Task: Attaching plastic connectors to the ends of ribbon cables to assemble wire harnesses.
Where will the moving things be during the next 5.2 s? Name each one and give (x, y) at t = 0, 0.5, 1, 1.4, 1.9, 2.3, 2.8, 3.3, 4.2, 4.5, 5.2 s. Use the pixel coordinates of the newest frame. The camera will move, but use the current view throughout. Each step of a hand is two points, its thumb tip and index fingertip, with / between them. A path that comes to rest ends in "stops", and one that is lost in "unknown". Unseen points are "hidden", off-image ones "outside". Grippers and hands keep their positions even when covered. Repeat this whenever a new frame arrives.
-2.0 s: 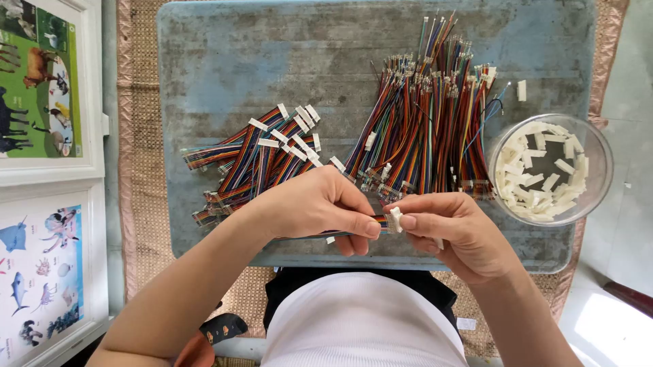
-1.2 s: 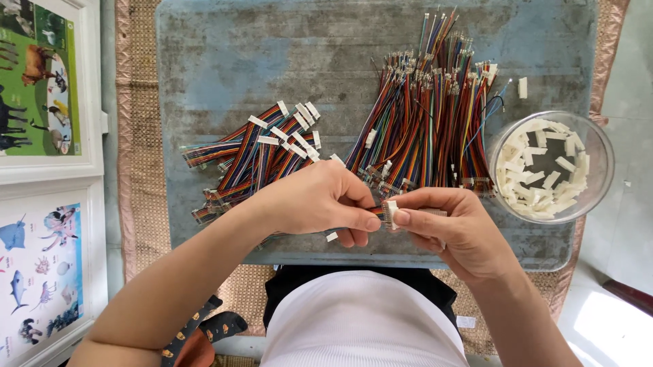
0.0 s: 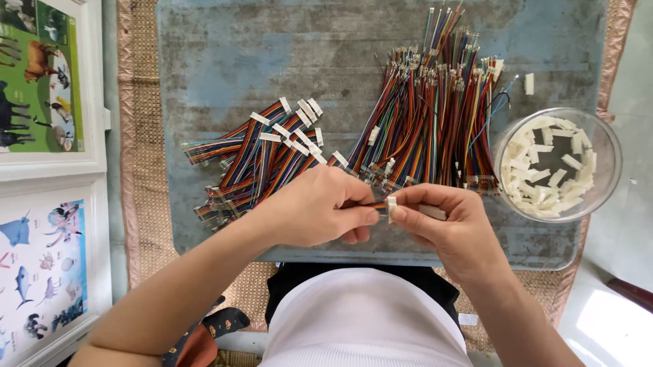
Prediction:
rainbow ribbon cable: (352, 207) (347, 211) (349, 203) (351, 200) (309, 184) (286, 187) stops
white plastic connector: (392, 209) (383, 212) (383, 199) (400, 188) (340, 157) (330, 149) stops
rainbow ribbon cable: hidden hidden hidden hidden hidden hidden (395, 148) (353, 164) (336, 153) (340, 162) (361, 221)
handful of white plastic connectors: (433, 212) (425, 216) (422, 206) hidden hidden hidden hidden hidden hidden hidden (442, 188)
left hand: (372, 216)/(370, 232) (363, 220)/(363, 237) (366, 206)/(356, 218) (339, 183)/(347, 198) (316, 180)/(311, 197) (417, 170)/(397, 180) (388, 214)/(401, 183) (365, 167)/(386, 160) (342, 143)/(359, 145) (334, 115)/(355, 112) (400, 198)/(392, 218)
right hand: (392, 213)/(392, 205) (382, 214)/(380, 207) (383, 203)/(383, 193) (409, 181)/(404, 173) (416, 187)/(411, 178) (473, 159)/(458, 157) (391, 213)/(379, 209) (376, 228)/(377, 239) (362, 217)/(361, 227) (362, 231)/(350, 231) (400, 179)/(395, 184)

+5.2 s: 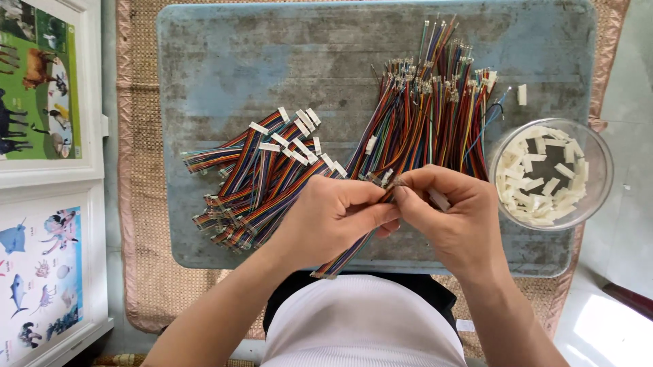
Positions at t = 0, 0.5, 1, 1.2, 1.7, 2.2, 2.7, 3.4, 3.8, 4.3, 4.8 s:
rainbow ribbon cable: (359, 232) (357, 233) (361, 231) (360, 230) (354, 231) (348, 229) (349, 230) (346, 223) (343, 234) (343, 234) (328, 221)
handful of white plastic connectors: (439, 200) (431, 205) (426, 219) (427, 223) (427, 227) (422, 231) (421, 232) (420, 233) (417, 226) (413, 217) (410, 209)
left hand: (397, 210)/(390, 230) (390, 209)/(393, 220) (390, 213)/(391, 228) (388, 211)/(392, 222) (387, 216)/(393, 219) (381, 212)/(389, 214) (383, 214)/(391, 213) (377, 205)/(385, 205) (378, 214)/(386, 217) (380, 205)/(384, 211) (366, 204)/(374, 205)
right hand: (397, 190)/(392, 195) (401, 194)/(392, 195) (408, 186)/(384, 192) (409, 184)/(388, 190) (409, 177)/(379, 188) (405, 180)/(382, 197) (409, 185)/(386, 197) (408, 188)/(384, 185) (393, 190)/(376, 187) (386, 188)/(380, 182) (405, 179)/(383, 167)

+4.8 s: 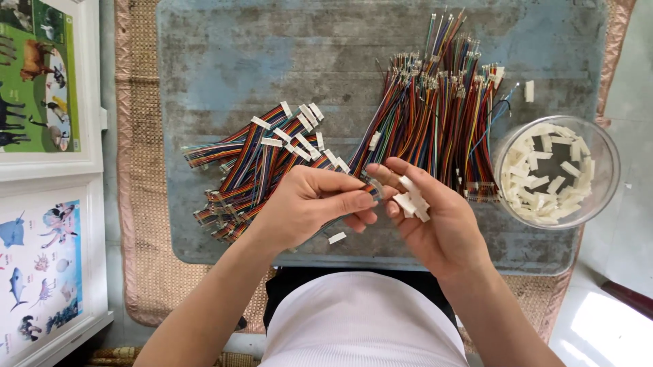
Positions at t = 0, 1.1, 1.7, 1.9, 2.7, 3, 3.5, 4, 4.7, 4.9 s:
rainbow ribbon cable: (332, 216) (335, 226) (332, 225) (335, 221) (334, 214) (336, 216) (343, 215) (346, 210) (278, 189) (278, 189)
white plastic connector: (407, 185) (387, 205) (396, 213) (395, 209) (391, 204) (385, 202) (381, 217) (384, 200) (322, 158) (322, 158)
handful of white plastic connectors: (413, 205) (427, 212) (443, 240) (438, 237) (438, 240) (433, 233) (423, 221) (444, 210) (473, 196) hidden
left hand: (370, 200)/(378, 201) (382, 228)/(389, 228) (379, 226)/(379, 230) (379, 222)/(377, 228) (374, 216)/(378, 220) (374, 214)/(374, 224) (365, 223)/(370, 232) (368, 203)/(357, 214) (419, 198)/(388, 192) (406, 187)/(399, 197)
right hand: (409, 175)/(387, 162) (393, 220)/(387, 194) (402, 219)/(391, 201) (399, 217)/(390, 196) (397, 214)/(392, 198) (387, 213)/(387, 198) (381, 225)/(382, 212) (384, 204)/(385, 192) (470, 156)/(455, 156) (456, 170)/(441, 167)

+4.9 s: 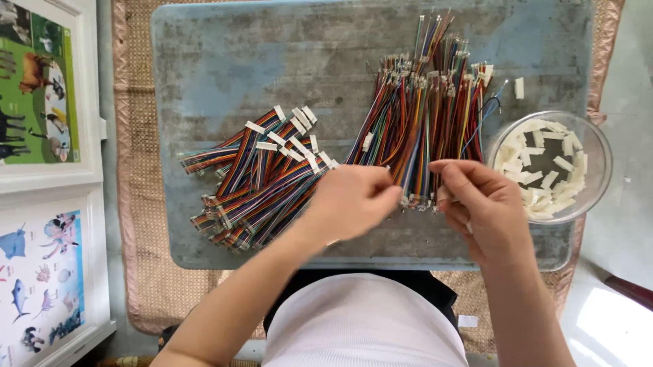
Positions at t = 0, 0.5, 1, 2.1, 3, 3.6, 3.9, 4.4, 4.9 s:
rainbow ribbon cable: (413, 143) (380, 216) (390, 179) (406, 157) (360, 184) (360, 236) (358, 234) (354, 235) (350, 230)
handful of white plastic connectors: hidden hidden hidden hidden hidden (445, 219) (442, 219) (438, 226) (434, 232)
left hand: (396, 189)/(390, 200) (329, 219)/(380, 208) (327, 138)/(390, 147) (342, 126)/(370, 103) (355, 135)/(374, 125) (399, 213)/(396, 228) (397, 212)/(388, 230) (394, 208)/(364, 231) (390, 202)/(392, 215)
right hand: (444, 171)/(429, 169) (383, 279)/(361, 289) (398, 227)/(413, 255) (411, 225)/(398, 230) (373, 249)/(362, 260) (419, 176)/(399, 188) (414, 181)/(398, 190) (401, 184)/(380, 180) (397, 181)/(383, 181)

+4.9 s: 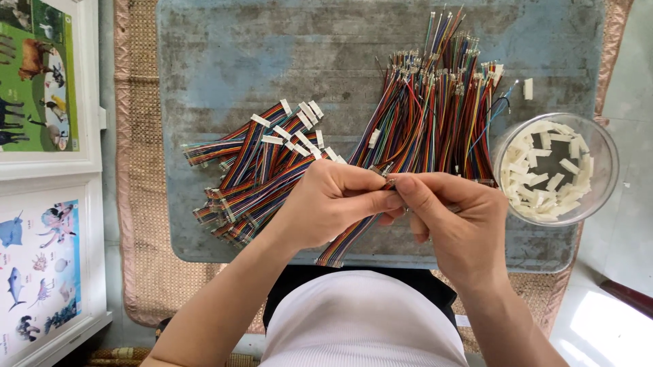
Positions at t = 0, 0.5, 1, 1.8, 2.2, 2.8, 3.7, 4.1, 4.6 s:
rainbow ribbon cable: (358, 226) (361, 230) (359, 230) (342, 217) (336, 218) (331, 227) (328, 225) (327, 226) (332, 224)
white plastic connector: hidden hidden hidden (398, 199) (397, 211) (397, 215) (398, 214) (394, 213) (391, 211)
handful of white plastic connectors: (442, 231) (438, 237) (434, 234) (429, 229) (437, 238) (438, 240) (447, 244) (445, 244) (435, 218)
left hand: (399, 200)/(401, 213) (402, 212)/(409, 213) (397, 202)/(407, 217) (389, 227)/(393, 235) (386, 229)/(387, 237) (381, 227)/(379, 234) (378, 223)/(384, 232) stops
right hand: (406, 178)/(392, 179) (414, 176)/(408, 199) (407, 178)/(387, 181) (410, 197)/(396, 191) (406, 215)/(396, 206) (404, 219)/(393, 204) (403, 217)/(394, 203) (398, 218)/(390, 202) (392, 216)/(392, 205)

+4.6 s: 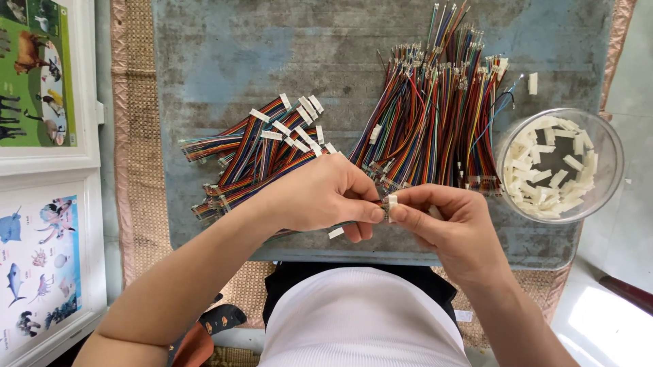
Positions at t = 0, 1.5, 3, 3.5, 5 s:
rainbow ribbon cable: (332, 219) (340, 210) (342, 203) (340, 203) (284, 183)
white plastic connector: (392, 206) (392, 210) (385, 196) (382, 198) (305, 132)
handful of white plastic connectors: (436, 213) (434, 238) hidden hidden hidden
left hand: (378, 215)/(383, 223) (374, 201)/(363, 214) (366, 205)/(358, 211) (365, 200)/(356, 212) (436, 208)/(431, 197)
right hand: (392, 211)/(393, 200) (395, 209)/(390, 203) (386, 198)/(385, 188) (382, 198)/(379, 191) (461, 204)/(457, 200)

